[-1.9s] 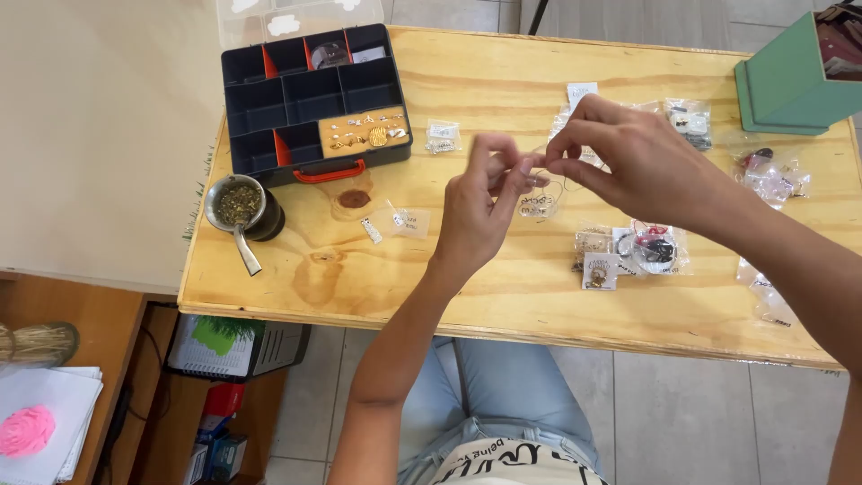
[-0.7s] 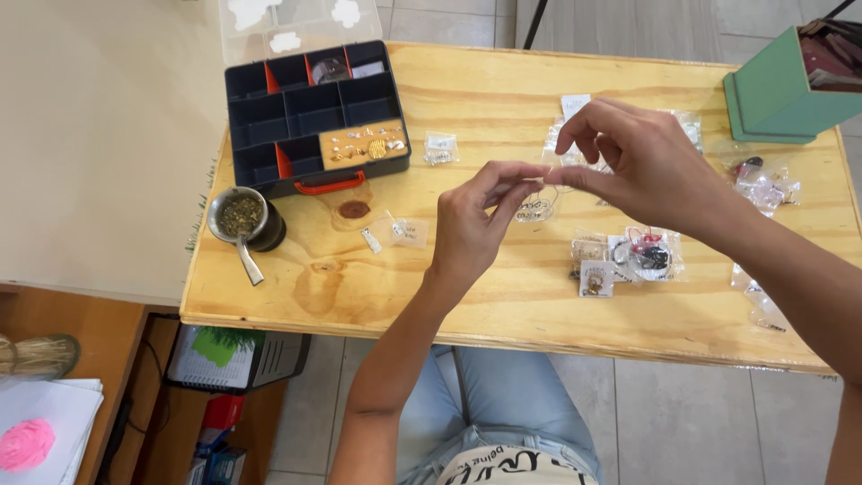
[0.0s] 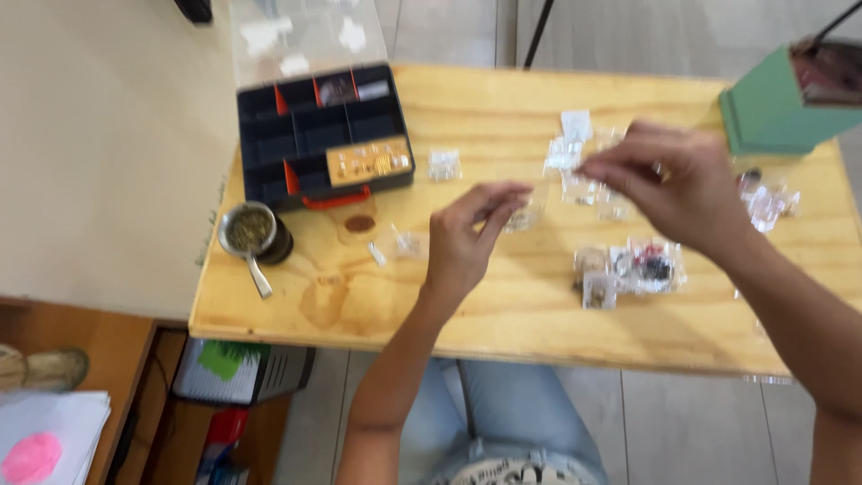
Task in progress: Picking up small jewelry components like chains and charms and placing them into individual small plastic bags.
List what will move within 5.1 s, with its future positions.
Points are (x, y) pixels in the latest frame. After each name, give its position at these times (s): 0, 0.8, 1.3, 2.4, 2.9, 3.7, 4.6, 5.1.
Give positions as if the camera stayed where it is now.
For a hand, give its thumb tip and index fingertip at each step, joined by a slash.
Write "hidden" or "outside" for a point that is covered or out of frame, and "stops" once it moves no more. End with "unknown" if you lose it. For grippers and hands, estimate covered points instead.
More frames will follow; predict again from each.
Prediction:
small clear plastic bag marked CB006 40cm: (520, 214) (528, 216) hidden (533, 223) (531, 236) (535, 239) (526, 228) (535, 225)
thin silver chain: hidden hidden hidden (535, 199) (535, 219) (542, 202) (526, 199) (531, 207)
left hand: (515, 203)/(526, 192) (522, 205)/(527, 201) (537, 209)/(530, 171) (538, 209)/(526, 192) (529, 208)/(531, 206) (536, 213)/(539, 203) (520, 205)/(530, 191) (528, 209)/(536, 187)
right hand: (583, 176)/(581, 167) (544, 194)/(530, 196) (538, 225)/(533, 200) (549, 191)/(560, 187) (567, 200)/(565, 171) (553, 195)/(547, 192) (548, 188)/(549, 184) (555, 181)/(554, 181)

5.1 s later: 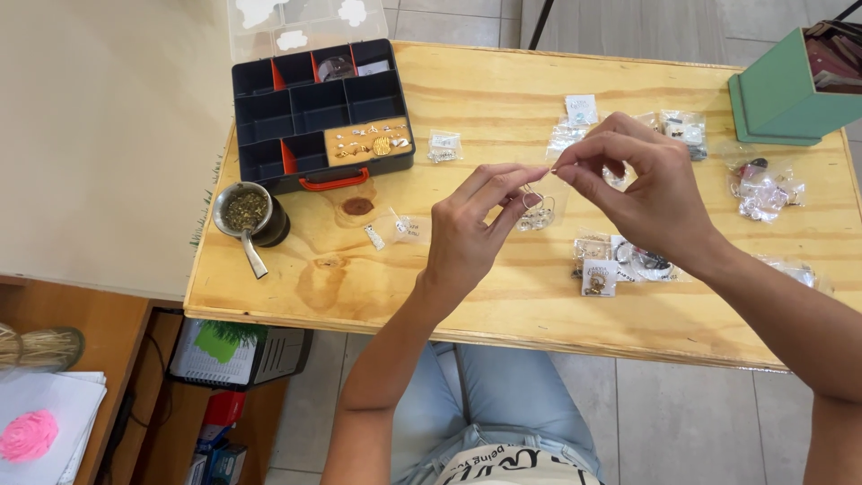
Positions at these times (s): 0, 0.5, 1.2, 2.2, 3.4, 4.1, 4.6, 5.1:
thin silver chain: (535, 193) (535, 191) (508, 193) (530, 172) (533, 192) (537, 180) (555, 193) (547, 199)
left hand: (532, 195)/(541, 173) (530, 195)/(531, 203) (538, 206)/(528, 183) (520, 187)/(523, 157) (517, 187)/(523, 164) (531, 185)/(535, 155) (534, 177)/(542, 146) (528, 176)/(523, 173)
right hand: (560, 167)/(559, 166) (561, 161)/(568, 164) (542, 191)/(540, 180) (540, 173)/(538, 169) (540, 183)/(527, 165) (547, 181)/(540, 169) (556, 178)/(554, 169) (555, 184)/(552, 182)

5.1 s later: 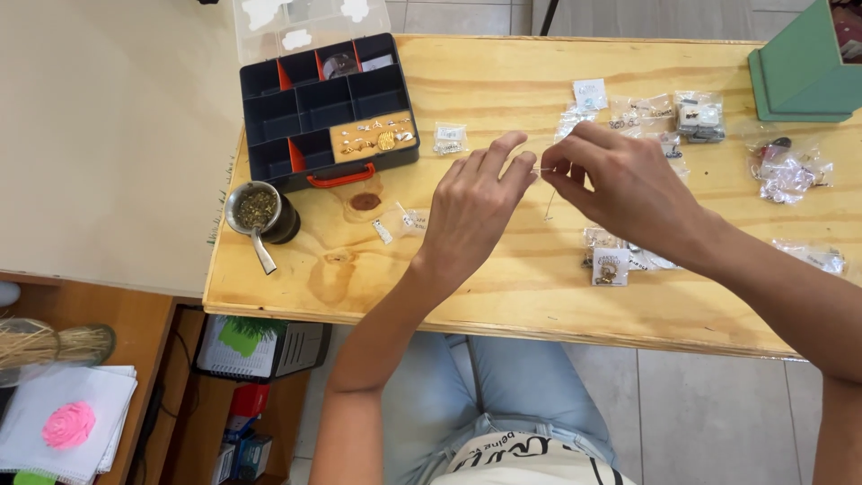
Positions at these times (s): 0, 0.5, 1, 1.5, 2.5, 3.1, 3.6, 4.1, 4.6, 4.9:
small clear plastic bag marked CB006 40cm: hidden (527, 190) (534, 195) (533, 204) (529, 179) (568, 135) (529, 58) (527, 45) (524, 68) (539, 86)
thin silver chain: (550, 189) (554, 142) (553, 133) (553, 134) (542, 161) (531, 117) (522, 81) (524, 75) (526, 69) (524, 65)
left hand: (529, 166)/(524, 163) (514, 182)/(529, 170) (521, 177)/(525, 180) (525, 180)/(528, 181) (524, 154)/(532, 148) (547, 99)/(563, 114) (431, 24)/outside (493, 43)/(500, 34) (496, 43)/(507, 35) (530, 70)/(509, 9)
right hand: (557, 173)/(554, 171) (575, 125)/(570, 100) (567, 100)/(565, 100) (564, 101)/(565, 101) (554, 167)/(544, 144) (603, 62)/(519, 154) (552, 38)/(544, 39) (541, 47)/outside (555, 42)/outside (563, 38)/(574, 39)

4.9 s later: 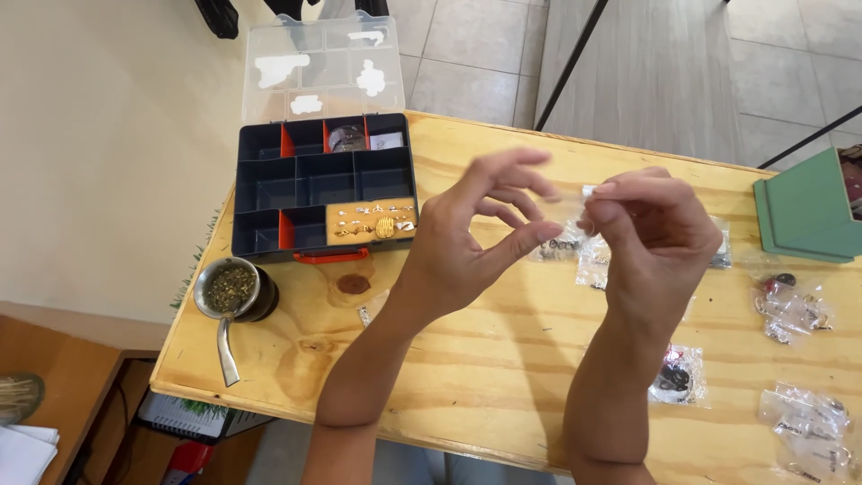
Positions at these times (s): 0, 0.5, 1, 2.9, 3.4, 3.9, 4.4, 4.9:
small clear plastic bag marked CB006 40cm: (563, 234) (547, 191) (543, 189) (474, 225) (469, 235) stops
thin silver chain: (552, 220) (547, 210) (549, 203) hidden hidden hidden hidden hidden
small clear plastic bag with black handwriting: (403, 312) (403, 312) (403, 312) (403, 312) (402, 313) (465, 252) (536, 275) (568, 292)
left hand: (559, 230)/(543, 162) (527, 192)/(517, 167) (519, 188)/(507, 179) unknown
right hand: (596, 193)/(607, 196) (580, 202)/(609, 140) (568, 197)/(645, 130) (473, 217)/(480, 205) (410, 332)/(427, 296) (459, 263)/(461, 240) (536, 272)/(560, 250) (585, 254)/(552, 257)

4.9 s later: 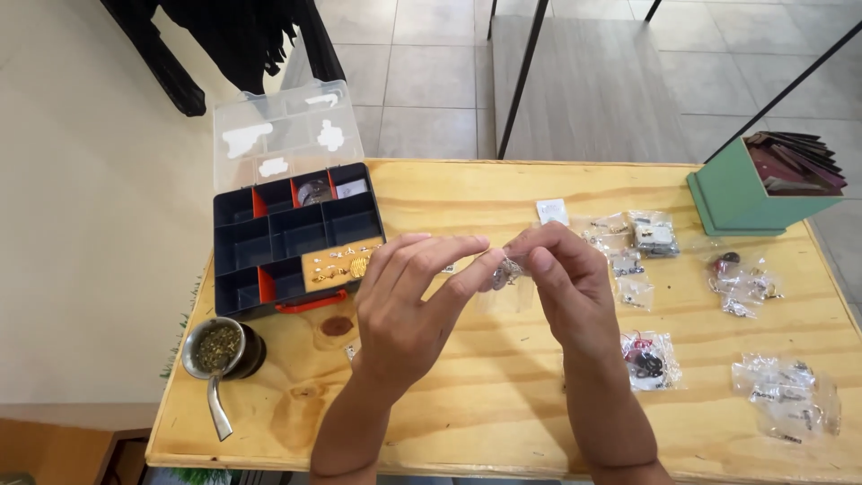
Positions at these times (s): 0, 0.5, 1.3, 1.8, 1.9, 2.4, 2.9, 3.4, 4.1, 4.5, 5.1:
small clear plastic bag with black handwriting: (506, 276) (512, 275) (485, 224) (485, 227) (481, 229) (474, 245) (483, 245) (485, 238) (476, 234) (485, 235) (500, 202)
silver chain with clasp: (505, 272) (500, 257) (493, 236) (498, 232) (495, 236) (480, 256) (487, 255) (494, 256) (485, 252) (484, 269) (468, 282)
left hand: (484, 269)/(497, 256) (502, 268)/(502, 270) (502, 243)/(483, 235) (451, 238)/(455, 230) (453, 241)/(458, 237) (459, 252)/(465, 245) (464, 254)/(469, 250) (466, 253)/(474, 246) (459, 251)/(465, 243) (468, 254)/(476, 242) (439, 249)/(464, 229)
right hand: (536, 252)/(511, 260) (515, 250)/(503, 272) (500, 231)/(500, 223) (493, 213)/(490, 214) (483, 217)/(482, 216) (479, 237)/(473, 236) (498, 230)/(489, 233) (495, 218)/(492, 222) (477, 227)/(491, 238) (481, 243)/(499, 223) (513, 203)/(509, 201)

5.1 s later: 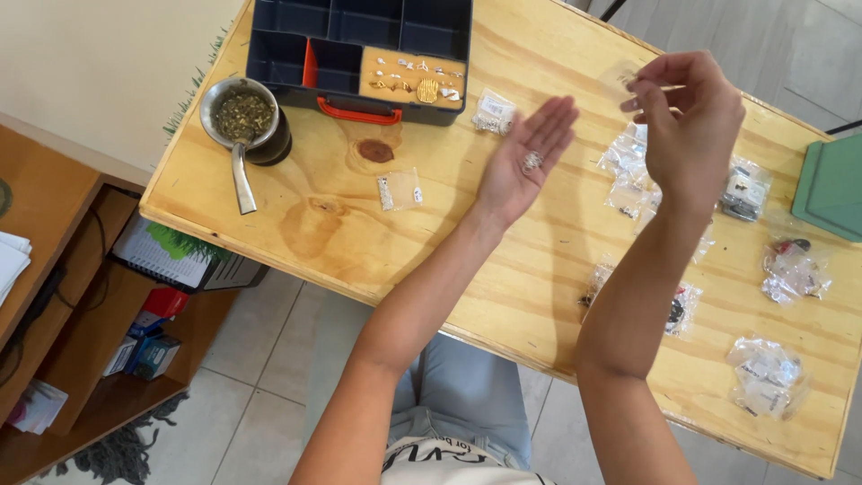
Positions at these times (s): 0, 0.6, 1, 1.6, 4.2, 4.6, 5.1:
small clear plastic bag with black handwriting: (624, 78) (576, 140) stops
silver chain with clasp: (532, 162) (523, 150) (529, 150) (599, 101) (751, 94) (792, 99) (733, 107)
left hand: (518, 110)/(558, 97) (464, 100)/(543, 81) (461, 101)/(549, 81) (544, 113)/(550, 103) (636, 33)/(767, 63) (683, 38)/(799, 76) (741, 121)/(734, 106)
right hand: (637, 86)/(637, 80) (579, 133)/(587, 129) (545, 149)/(527, 139) (596, 102)/(606, 90) outside (727, 136)/(742, 127) (691, 139)/(701, 143)

